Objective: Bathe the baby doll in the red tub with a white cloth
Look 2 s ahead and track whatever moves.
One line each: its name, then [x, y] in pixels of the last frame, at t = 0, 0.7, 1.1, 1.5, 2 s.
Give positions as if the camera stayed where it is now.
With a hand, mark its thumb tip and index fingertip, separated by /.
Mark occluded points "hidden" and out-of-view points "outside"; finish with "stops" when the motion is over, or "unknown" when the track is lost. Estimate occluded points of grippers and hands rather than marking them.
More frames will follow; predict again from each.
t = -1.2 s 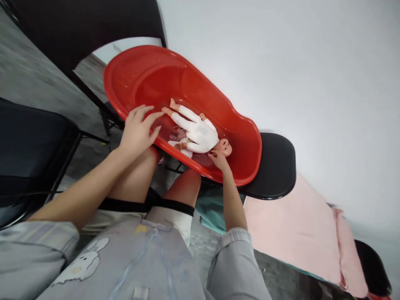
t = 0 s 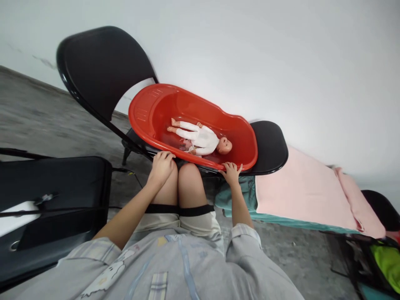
white cloth: [187, 150] [187, 150] [187, 150] [187, 150] [195, 155]
left hand: [170, 160]/[175, 158] [177, 160]/[180, 161] [176, 162]/[179, 162] [176, 164]/[179, 164] [175, 164]/[178, 166]

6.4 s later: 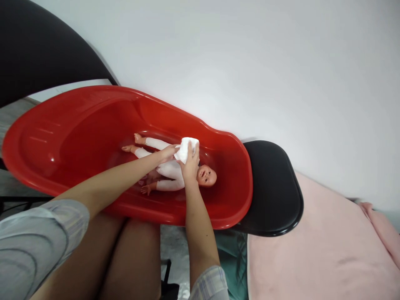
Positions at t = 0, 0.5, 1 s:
right hand: [179, 160]/[190, 143] [182, 160]/[188, 151] [186, 157]/[187, 153]

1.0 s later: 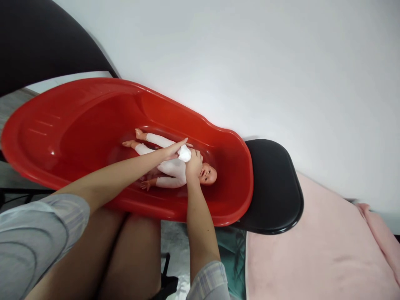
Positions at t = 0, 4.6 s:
white cloth: [185, 154] [172, 170]
right hand: [186, 154]/[188, 150] [138, 155]/[138, 153]

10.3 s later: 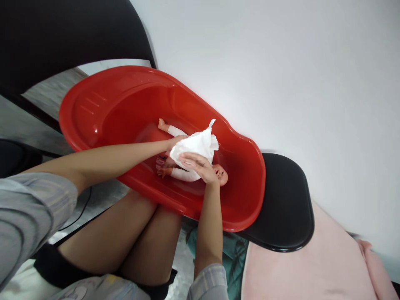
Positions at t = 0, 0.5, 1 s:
right hand: [192, 164]/[186, 157] [190, 155]/[198, 140] [193, 153]/[196, 143]

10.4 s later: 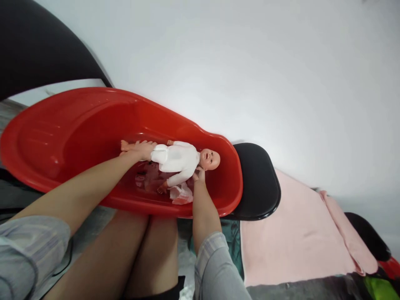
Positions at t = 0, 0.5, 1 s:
baby doll with white body: [177, 158] [205, 162] [263, 255]
left hand: [161, 156]/[157, 147] [168, 156]/[175, 132] [215, 247]/[232, 223]

